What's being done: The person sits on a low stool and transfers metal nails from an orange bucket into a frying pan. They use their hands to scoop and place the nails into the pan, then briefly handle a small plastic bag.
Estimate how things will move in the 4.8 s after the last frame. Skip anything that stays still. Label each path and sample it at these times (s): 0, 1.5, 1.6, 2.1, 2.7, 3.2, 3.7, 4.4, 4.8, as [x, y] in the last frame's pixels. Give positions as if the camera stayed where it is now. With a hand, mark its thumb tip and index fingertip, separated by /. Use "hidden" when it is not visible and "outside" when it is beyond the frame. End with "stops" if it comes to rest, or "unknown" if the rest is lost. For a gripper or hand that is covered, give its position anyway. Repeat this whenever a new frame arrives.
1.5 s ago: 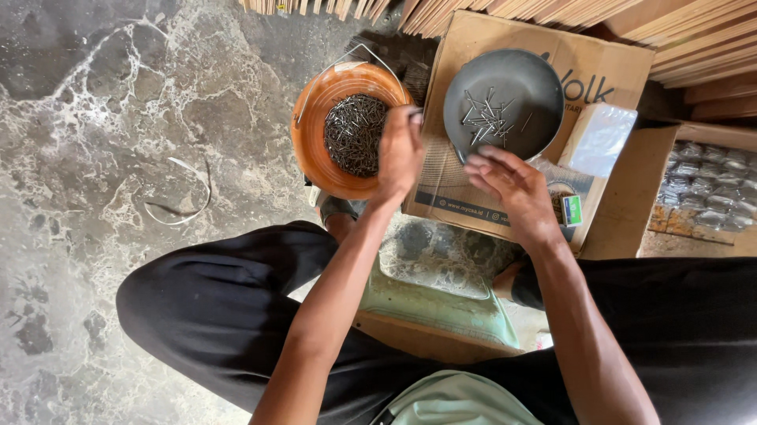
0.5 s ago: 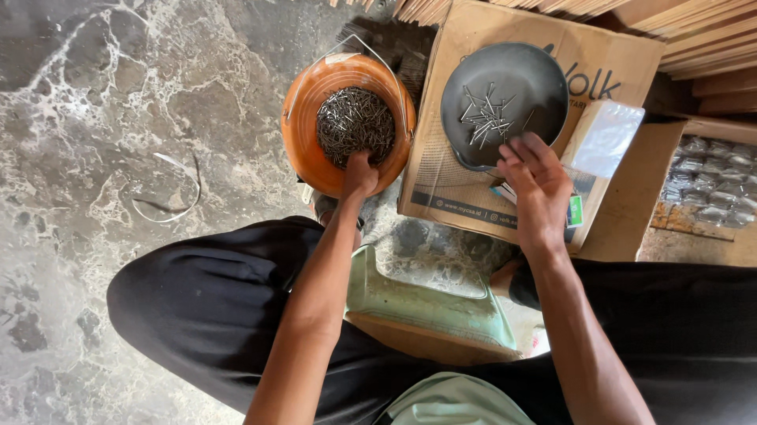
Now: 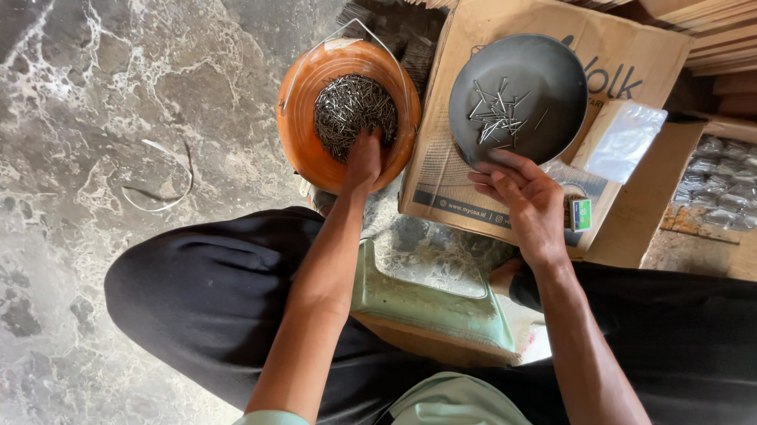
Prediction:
small bunch of metal nails: hidden hidden [367, 124] [484, 149] hidden hidden hidden hidden hidden
small bunch of metal nails: hidden hidden hidden hidden hidden hidden hidden [516, 156] [537, 153]
left hand: [376, 152]/[379, 132] [371, 127]/[371, 120] [363, 125]/[367, 121] [493, 165]/[493, 157] [381, 139]/[382, 125] [386, 160]/[378, 146] [374, 145]/[368, 136] [504, 161]/[514, 155] [502, 147]/[509, 130]
right hand: [497, 175]/[491, 151] [487, 181]/[480, 161] [485, 183]/[478, 163] [469, 184]/[474, 150] [496, 179]/[498, 153] [486, 177]/[485, 154] [485, 181]/[484, 159] [528, 160]/[499, 150] [528, 155]/[516, 161]

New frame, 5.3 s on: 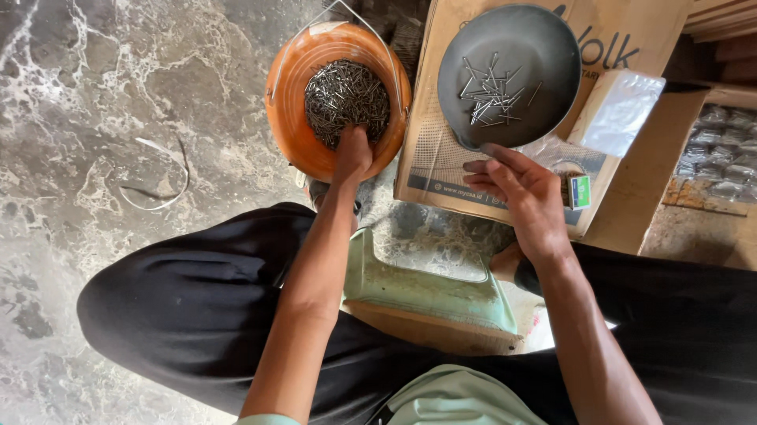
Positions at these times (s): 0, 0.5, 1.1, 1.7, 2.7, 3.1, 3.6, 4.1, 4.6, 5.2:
small bunch of metal nails: hidden hidden hidden hidden hidden hidden [361, 128] [457, 139] [478, 113] hidden
left hand: [366, 142]/[363, 126] [371, 127]/[372, 132] [363, 136]/[361, 124] [479, 138]/[508, 123] [372, 159]/[371, 143] [371, 153]/[368, 143] [361, 133]/[363, 130] [444, 155]/[460, 152] [350, 139]/[351, 127] [365, 144]/[369, 129]
right hand: [492, 162]/[486, 147] [488, 169]/[479, 155] [482, 174]/[475, 159] [500, 114]/[484, 119] [429, 165]/[418, 148] [425, 175]/[412, 161] [410, 185]/[400, 173] [451, 117]/[439, 127] [498, 114]/[486, 108] [426, 162]/[415, 148]

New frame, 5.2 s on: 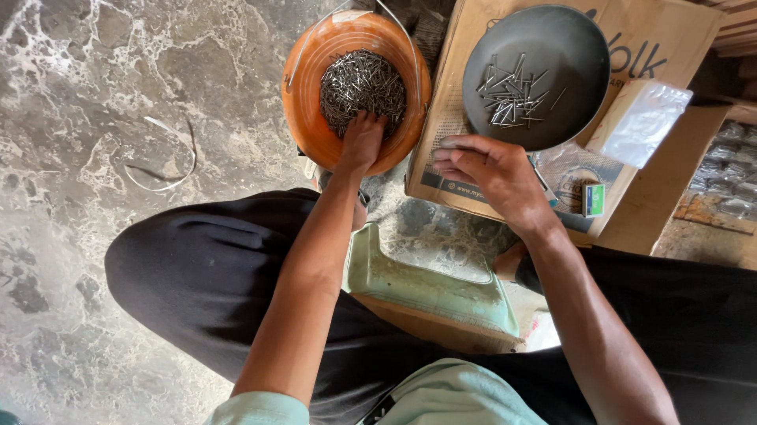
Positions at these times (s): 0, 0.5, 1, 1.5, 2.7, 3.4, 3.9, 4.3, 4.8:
left hand: [379, 136]/[385, 121] [382, 141]/[379, 135] [380, 144]/[377, 140] [366, 140]/[366, 119] [363, 143]/[366, 120] [378, 147]/[380, 137] [378, 144]/[378, 123] [369, 131]/[368, 120] [374, 126]/[374, 118]
right hand: [452, 157]/[441, 142] [450, 159]/[440, 145] [449, 161]/[439, 146] [440, 171]/[431, 154] [506, 115]/[520, 88] [452, 153]/[451, 127] [452, 156]/[451, 131] [450, 163]/[447, 142] [433, 171]/[430, 150]

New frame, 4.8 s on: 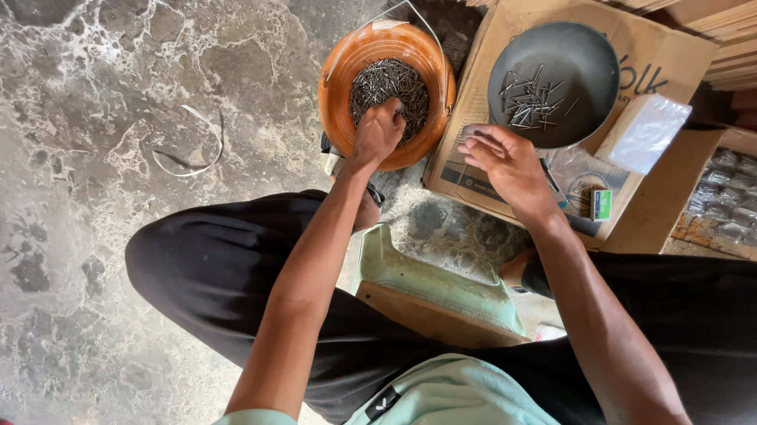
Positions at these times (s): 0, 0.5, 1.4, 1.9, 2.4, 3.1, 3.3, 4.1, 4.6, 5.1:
small bunch of metal nails: [399, 112] [521, 119] hidden hidden hidden hidden hidden hidden hidden hidden
left hand: [403, 121]/[404, 114] [502, 133]/[527, 122] [402, 140]/[409, 115] [397, 141]/[404, 119] [394, 141]/[394, 130] [401, 146]/[396, 135] [402, 146]/[396, 135] [401, 148]/[399, 138] [398, 145]/[394, 136] [429, 118]/[434, 111]
right hand: [465, 147]/[462, 131] [531, 105]/[499, 111] [513, 105]/[490, 110] [507, 108]/[477, 119] [508, 110]/[476, 122] [503, 112]/[472, 126] [502, 111]/[471, 125] [504, 114]/[473, 128] [506, 114]/[475, 129] [496, 117]/[484, 119]

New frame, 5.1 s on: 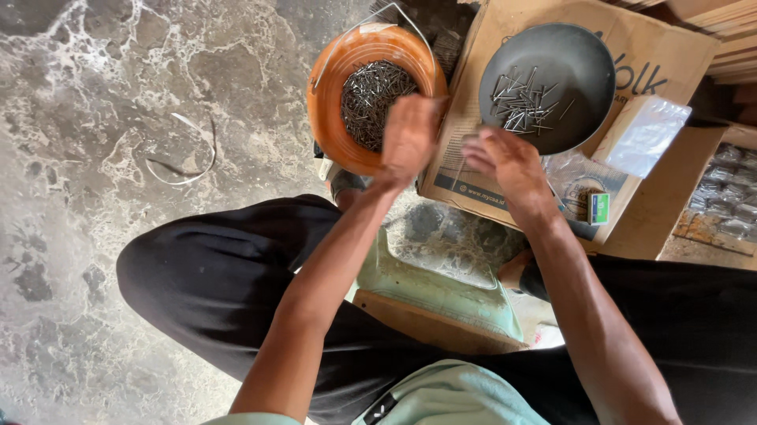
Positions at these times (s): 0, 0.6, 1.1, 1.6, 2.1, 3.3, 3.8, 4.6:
small bunch of metal nails: [442, 104] [536, 118] hidden hidden hidden hidden hidden hidden
left hand: [420, 124]/[425, 117] [458, 94]/[465, 94] [381, 133]/[375, 114] [379, 129]/[374, 122] [375, 123]/[373, 119] [402, 105]/[404, 95] [385, 147]/[386, 123] [381, 140]/[378, 132]
right hand: [485, 129]/[474, 128] [558, 113]/[529, 114] [478, 149]/[464, 142] [456, 164]/[444, 153] [458, 166]/[446, 155] [561, 109]/[560, 108] [471, 152]/[462, 136] [468, 154]/[459, 141]

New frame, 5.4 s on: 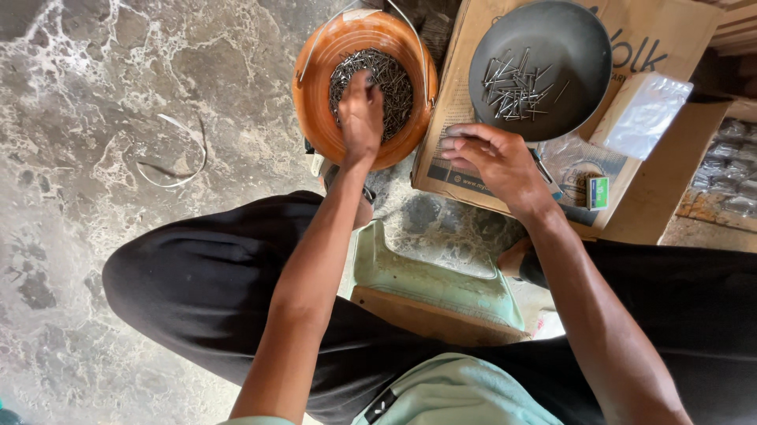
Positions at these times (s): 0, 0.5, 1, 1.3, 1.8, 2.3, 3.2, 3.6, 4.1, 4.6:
small bunch of metal nails: [370, 83] [515, 112] hidden hidden hidden hidden hidden hidden hidden hidden
left hand: [344, 97]/[367, 73] [508, 159]/[509, 123] [376, 129]/[374, 112] [381, 132]/[383, 112] [378, 142]/[379, 130] [371, 129]/[372, 112] [482, 103]/[482, 95] [376, 131]/[372, 115] [384, 133]/[385, 114] [387, 139]/[385, 120]
right hand: [453, 148]/[445, 135] [518, 105]/[500, 109] [502, 115]/[491, 111] [460, 143]/[451, 133] [457, 141]/[448, 132] [458, 148]/[447, 140] [543, 99]/[515, 104] [495, 120]/[481, 114] [467, 137]/[455, 129] [466, 138]/[455, 130]

